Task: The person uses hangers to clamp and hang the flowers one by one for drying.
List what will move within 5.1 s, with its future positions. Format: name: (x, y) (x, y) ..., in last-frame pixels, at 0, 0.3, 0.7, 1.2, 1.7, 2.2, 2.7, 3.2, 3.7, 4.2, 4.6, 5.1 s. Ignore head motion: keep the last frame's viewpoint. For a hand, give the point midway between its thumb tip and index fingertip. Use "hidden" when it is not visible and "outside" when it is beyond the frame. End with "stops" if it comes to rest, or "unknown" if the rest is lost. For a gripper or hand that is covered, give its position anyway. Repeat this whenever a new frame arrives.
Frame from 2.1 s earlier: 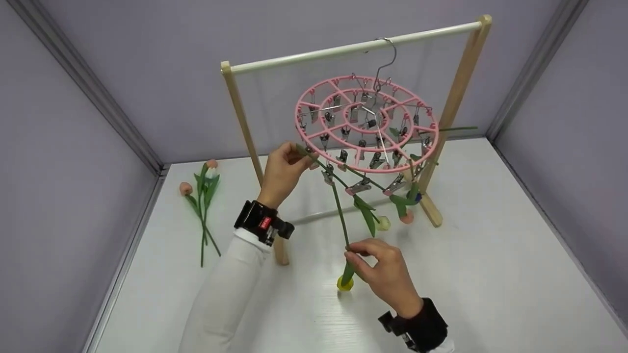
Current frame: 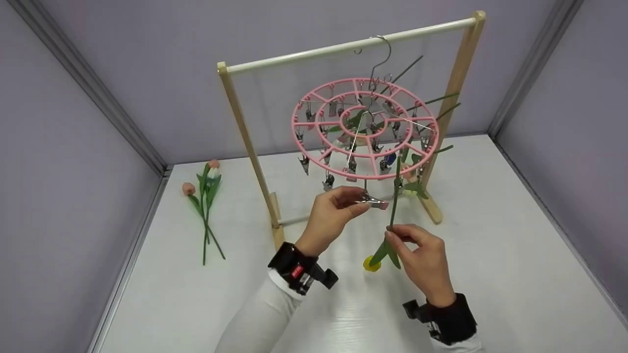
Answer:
yellow tulip: (391, 224) (399, 211) (401, 204) (401, 201) (395, 202) (389, 201) (388, 197) (387, 198) (381, 193) stops
left hand: (368, 198) (375, 199) (378, 198) (376, 197) (376, 194) (376, 186) (377, 180) (372, 184) (359, 193) (289, 219) (218, 239) (217, 243)
right hand: (387, 231) (393, 218) (395, 212) (394, 210) (389, 211) (384, 209) (390, 208) (401, 215) (412, 222) (419, 239) (420, 254) (410, 263)

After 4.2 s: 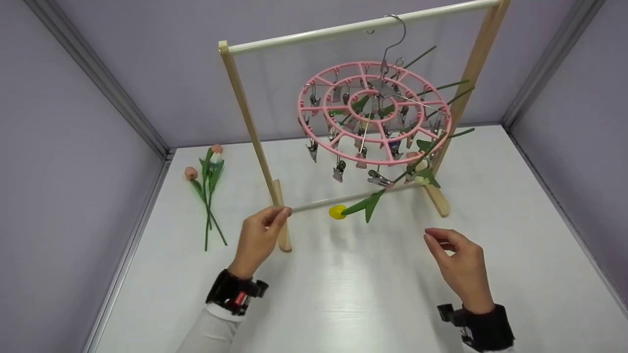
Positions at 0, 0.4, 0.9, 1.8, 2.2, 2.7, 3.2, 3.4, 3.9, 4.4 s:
peach tulip: (207, 206) (207, 206) (207, 206) (202, 209) (202, 208) (248, 224) (366, 280) (375, 277) (403, 259) (409, 258)
left hand: (291, 208) (220, 226) (219, 229) (221, 234) (221, 207) (245, 211) (318, 241) (334, 244) (361, 241) (324, 181)
right hand: (425, 233) (425, 249) (414, 257) (403, 260) (407, 256) (395, 256) (363, 258) (354, 256) (360, 257) (371, 253)

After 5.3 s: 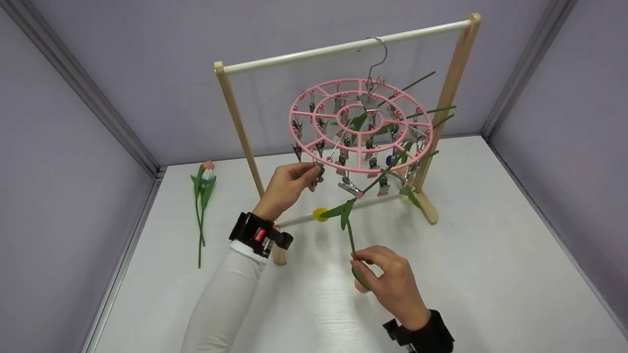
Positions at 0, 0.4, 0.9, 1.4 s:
peach tulip: (353, 251) (357, 251) (364, 251) (375, 247)
left hand: (323, 168) (331, 170) (344, 174) (355, 183)
right hand: (352, 259) (355, 260) (361, 259) (371, 256)

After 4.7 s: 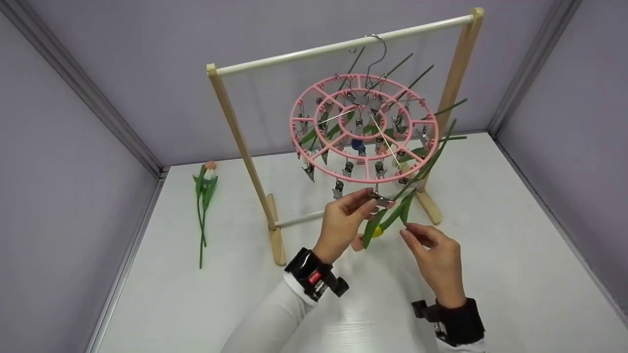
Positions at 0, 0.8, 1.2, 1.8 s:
left hand: (375, 194) (371, 193) (369, 194) (321, 217)

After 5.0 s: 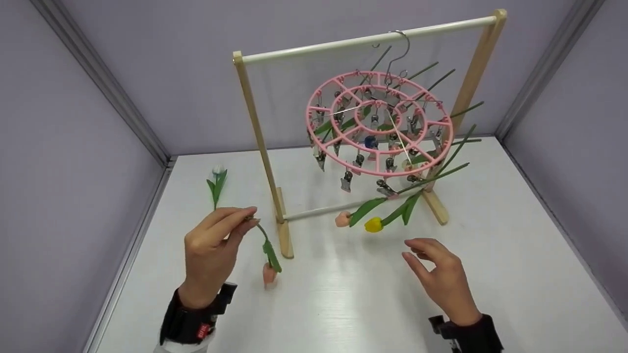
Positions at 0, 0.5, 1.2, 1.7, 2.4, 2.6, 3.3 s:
peach tulip: (264, 233) (317, 235) (345, 239) (351, 238) (364, 237) stops
left hand: (259, 214) (299, 215) (325, 211) (351, 224) (339, 184) (341, 172) (360, 178)
right hand: (402, 248) (358, 248) (347, 246) (352, 244) (358, 238) (359, 235) (361, 232)

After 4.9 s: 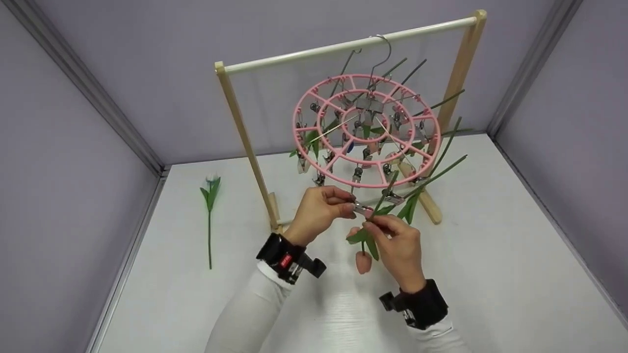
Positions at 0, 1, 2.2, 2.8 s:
peach tulip: (370, 218) (368, 213) (368, 205) (365, 199)
left hand: (355, 201) (357, 197) (356, 194) (302, 221)
right hand: (366, 220) (364, 216) (393, 237) (394, 246)

